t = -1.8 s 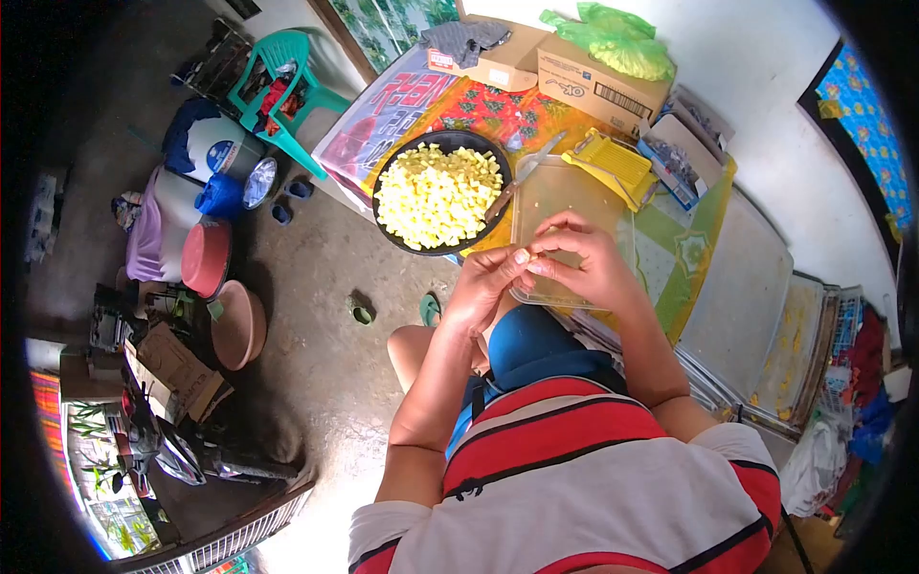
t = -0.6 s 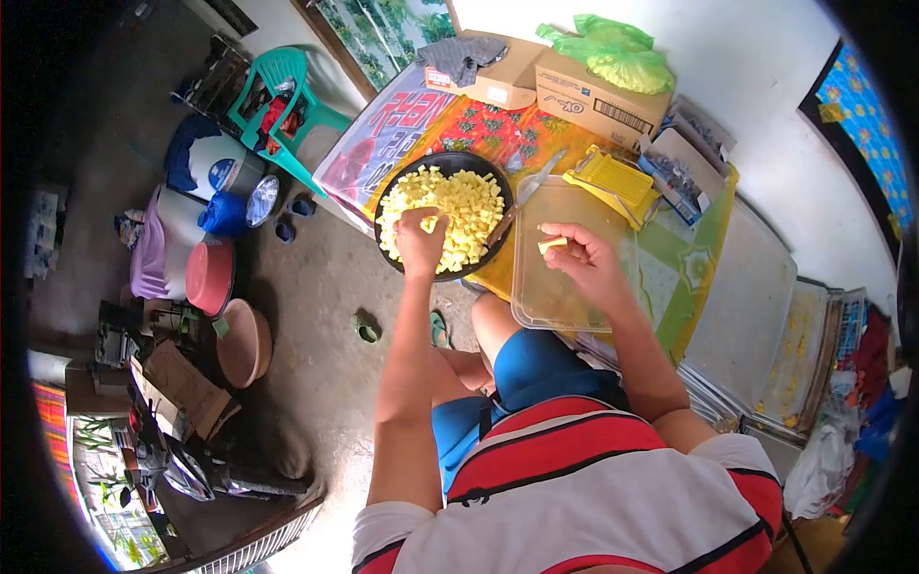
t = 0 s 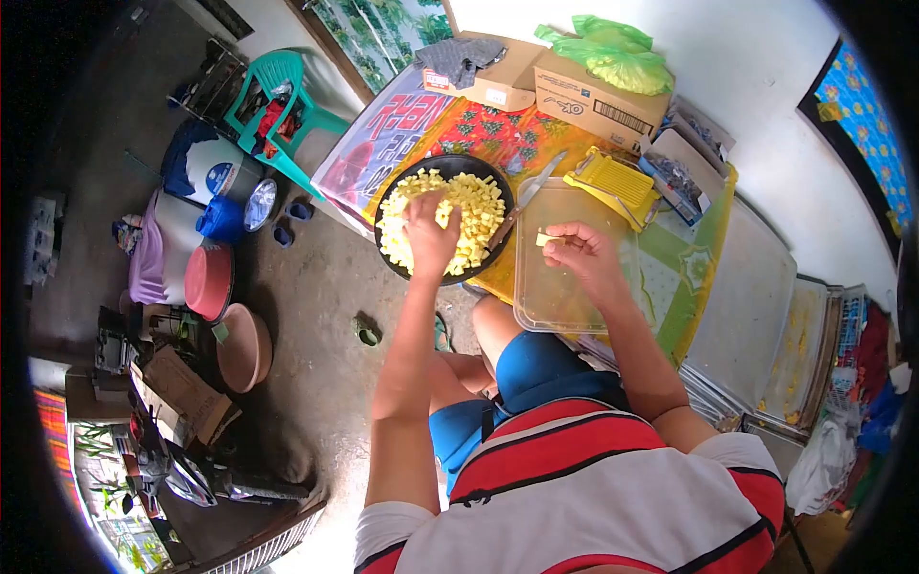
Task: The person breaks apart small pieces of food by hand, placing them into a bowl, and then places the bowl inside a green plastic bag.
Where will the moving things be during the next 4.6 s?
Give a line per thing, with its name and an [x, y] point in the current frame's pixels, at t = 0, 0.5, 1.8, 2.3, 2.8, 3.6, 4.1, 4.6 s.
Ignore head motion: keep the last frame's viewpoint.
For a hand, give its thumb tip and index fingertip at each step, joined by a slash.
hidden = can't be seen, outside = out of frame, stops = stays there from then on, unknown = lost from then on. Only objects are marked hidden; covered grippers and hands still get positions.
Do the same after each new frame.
small pale yellow food piece: [547, 240] [535, 253] [538, 256] [541, 246] [542, 249] [504, 229] [448, 172] [443, 177]
left hand: [457, 212]/[443, 193] [523, 256]/[529, 253] [521, 252]/[530, 252] [513, 245]/[526, 248] [523, 249]/[533, 251] [491, 224]/[498, 226] [447, 168]/[439, 174] [433, 179]/[434, 173]
right hand: [552, 247]/[548, 233] [541, 261]/[537, 246] [547, 256]/[541, 245] [552, 248]/[544, 233] [552, 250]/[546, 238] [512, 232]/[505, 219] [456, 180]/[449, 166] [452, 176]/[447, 173]

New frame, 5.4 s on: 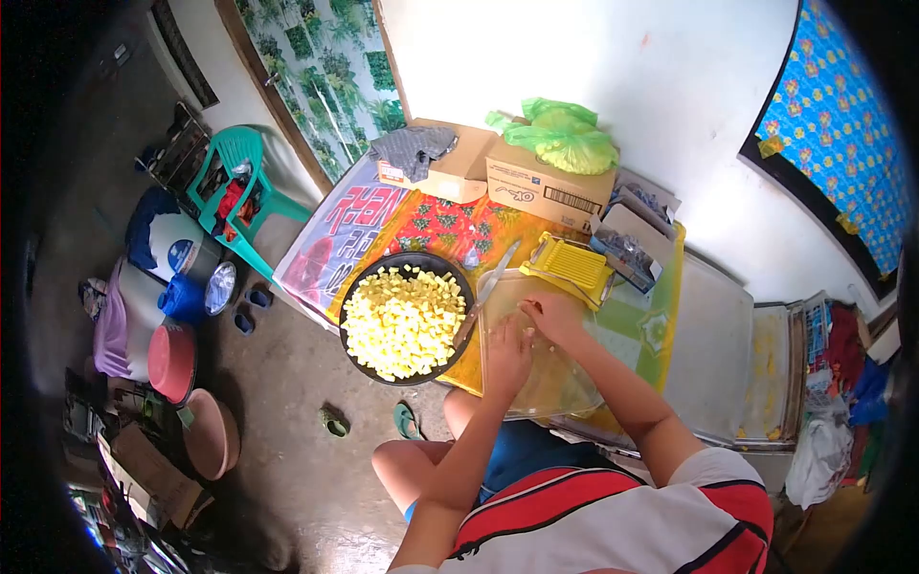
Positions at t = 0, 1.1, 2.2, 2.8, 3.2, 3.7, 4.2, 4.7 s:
empty green plastic bag: [557, 118] [555, 115] [540, 113] [539, 120] [545, 115] [563, 97] [521, 327] [524, 375]
left hand: [529, 332]/[517, 315] [528, 336]/[511, 308] [526, 340]/[510, 309] [524, 337]/[510, 309] [526, 340]/[511, 311] [536, 332]/[501, 303] [510, 356]/[513, 371] [483, 374]/[492, 389]
right hand: [526, 308]/[526, 301] [525, 140]/[523, 121] [544, 101]/[550, 101] [539, 114]/[549, 98] [553, 91]/[563, 85] [547, 41]/[557, 35] [546, 272]/[552, 249] [552, 365]/[550, 353]

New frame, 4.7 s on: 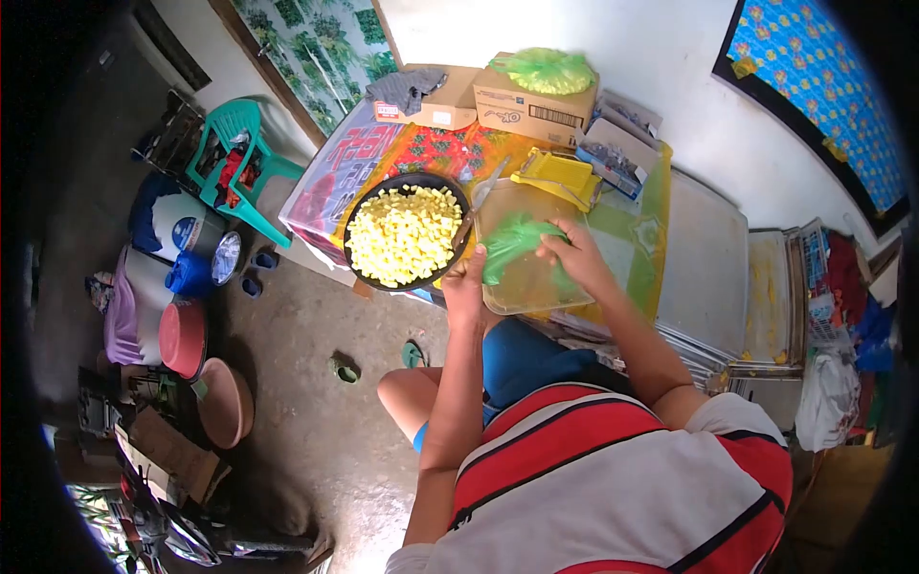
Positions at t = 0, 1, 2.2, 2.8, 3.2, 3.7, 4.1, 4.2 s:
empty green plastic bag: [514, 244] [480, 260] [491, 313] [501, 314] [490, 316] [495, 316] [493, 317] [488, 318]
left hand: [477, 252]/[487, 267] [427, 283]/[428, 282] [440, 334]/[439, 325] [453, 336]/[454, 325] [439, 334]/[439, 325] [447, 335]/[449, 333] stops
right hand: [542, 241]/[540, 233] [565, 257]/[562, 246] [527, 243]/[531, 245] [559, 209]/[561, 211] [564, 260]/[563, 259] [535, 234]/[534, 230] [441, 210]/[440, 207] [428, 210]/[432, 204]

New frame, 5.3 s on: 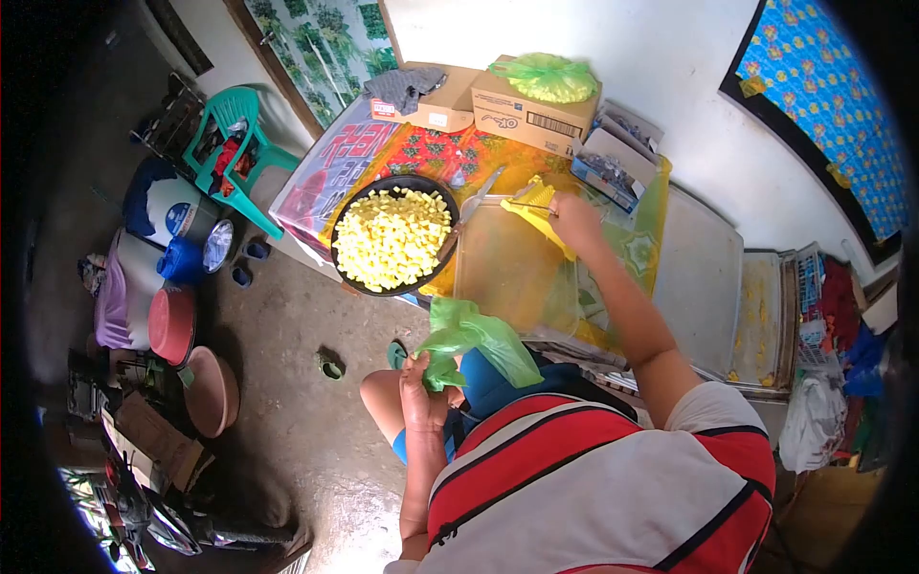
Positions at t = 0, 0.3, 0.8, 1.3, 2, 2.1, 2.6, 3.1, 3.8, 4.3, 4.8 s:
empty green plastic bag: [471, 337] [472, 333] [475, 329] [493, 319] [473, 324] [474, 325] [476, 325] [472, 321] [474, 327] [462, 335] [464, 322]
yellow plastic slicer: [540, 210] [556, 210] [562, 206] [562, 206] [556, 196] [558, 196] [563, 199] [547, 233] [515, 257] stops
wooden-handled knife: [468, 210] [468, 210] [468, 210] [468, 210] [468, 210] [468, 210] [468, 210] [468, 210] [468, 210] [473, 202] [499, 254]
left hand: [426, 354]/[428, 350] [447, 349]/[451, 346] [482, 346]/[482, 349] [513, 342]/[510, 346] [444, 345]/[447, 346] [441, 346]/[444, 346] [457, 349]/[458, 350] [460, 348]/[462, 347] [453, 353]/[455, 351] [442, 361]/[444, 361] [431, 349]/[434, 351]
right hand: [555, 214]/[558, 208] [554, 218]/[560, 212] [552, 247]/[551, 249] [436, 230]/[433, 228] [561, 222]/[573, 205] [567, 224]/[576, 212] [567, 214]/[573, 208] [543, 248]/[552, 239] [492, 226]/[495, 214] [467, 202]/[471, 197] [501, 279]/[496, 266]

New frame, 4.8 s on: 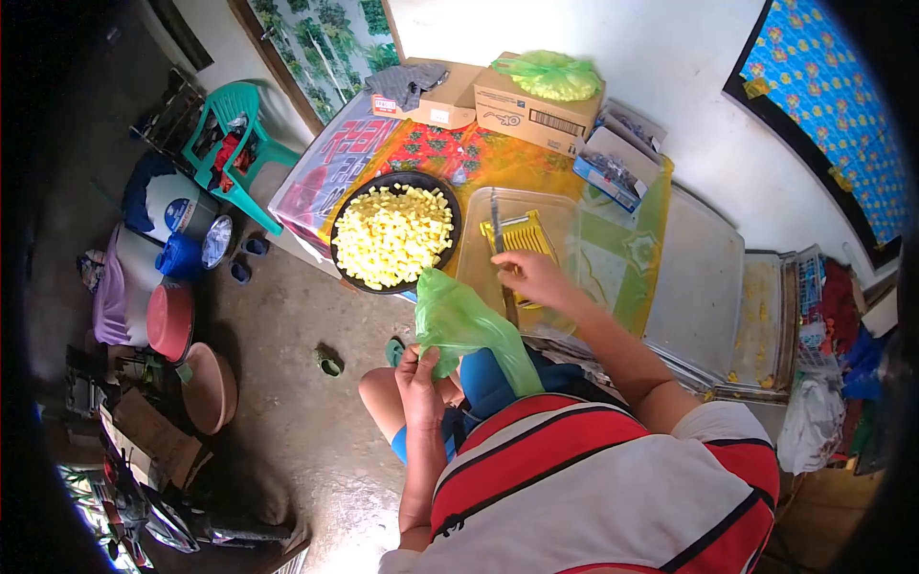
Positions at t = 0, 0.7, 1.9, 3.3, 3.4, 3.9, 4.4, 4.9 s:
empty green plastic bag: [465, 321] [464, 328] [472, 332] [471, 346] [469, 347] [449, 330] [454, 320] [440, 304]
yellow plastic slicer: [523, 247] [523, 247] [523, 247] [443, 209] [409, 192] [342, 165] [341, 153] [345, 156]
wooden-handled knife: [501, 253] [483, 249] [483, 249] [394, 223] [362, 211] [306, 182] [304, 165] [290, 162]
clear plastic tray: [517, 260] [515, 257] [515, 263] [426, 212] [392, 201] [335, 171] stops
left hand: [431, 348]/[434, 350] [434, 354]/[435, 354] [471, 351]/[469, 343] [480, 353]/[488, 345] [481, 355]/[488, 343] [468, 339]/[475, 334] [472, 328]/[475, 326] [452, 301]/[444, 288]
right hand: [503, 278]/[498, 265] [519, 335]/[522, 317] [528, 341]/[525, 331] [479, 259]/[463, 241] [440, 237]/[427, 223] [339, 190]/[336, 186] [334, 179]/[338, 184] [361, 202]/[354, 194]

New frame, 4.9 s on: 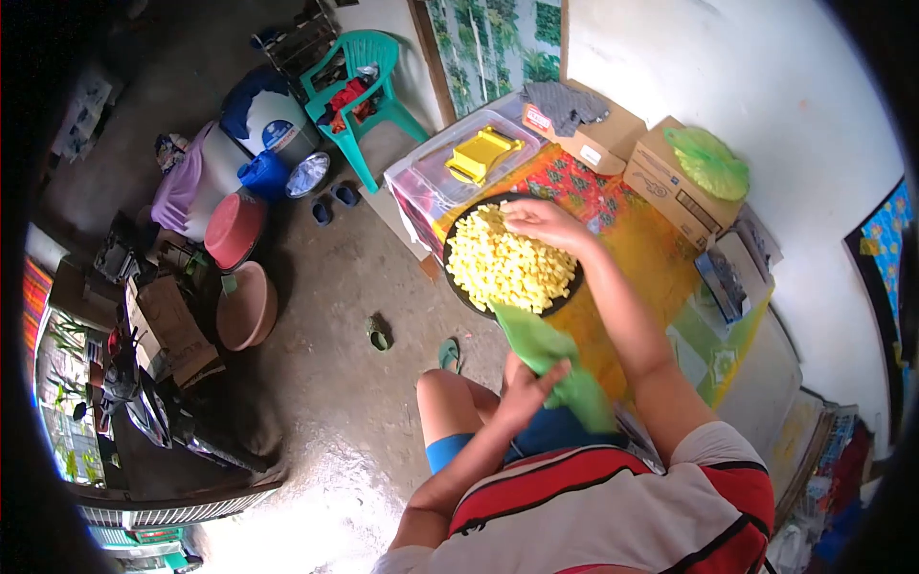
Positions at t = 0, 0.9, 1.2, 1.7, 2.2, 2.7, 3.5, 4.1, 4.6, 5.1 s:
empty green plastic bag: [551, 362] [664, 363] [663, 343] [658, 331] [686, 311] [605, 321] [658, 344] [622, 348] [575, 334] [562, 324]
left hand: [566, 365]/[558, 345] [615, 353]/[613, 341] [600, 333]/[598, 319] [585, 313]/[603, 292] [603, 315]/[606, 276] [560, 370]/[561, 345] [598, 361]/[597, 350] [549, 369]/[563, 347] [506, 340]/[507, 321] [480, 312]/[479, 310]
right hand: [509, 227]/[501, 212] [709, 330]/[708, 352] [727, 327]/[716, 341] [730, 334]/[734, 312] [753, 323]/[759, 309] [648, 298]/[641, 292] [718, 334]/[712, 325] [665, 296]/[661, 289] [592, 266]/[592, 268] [578, 267]/[583, 269]

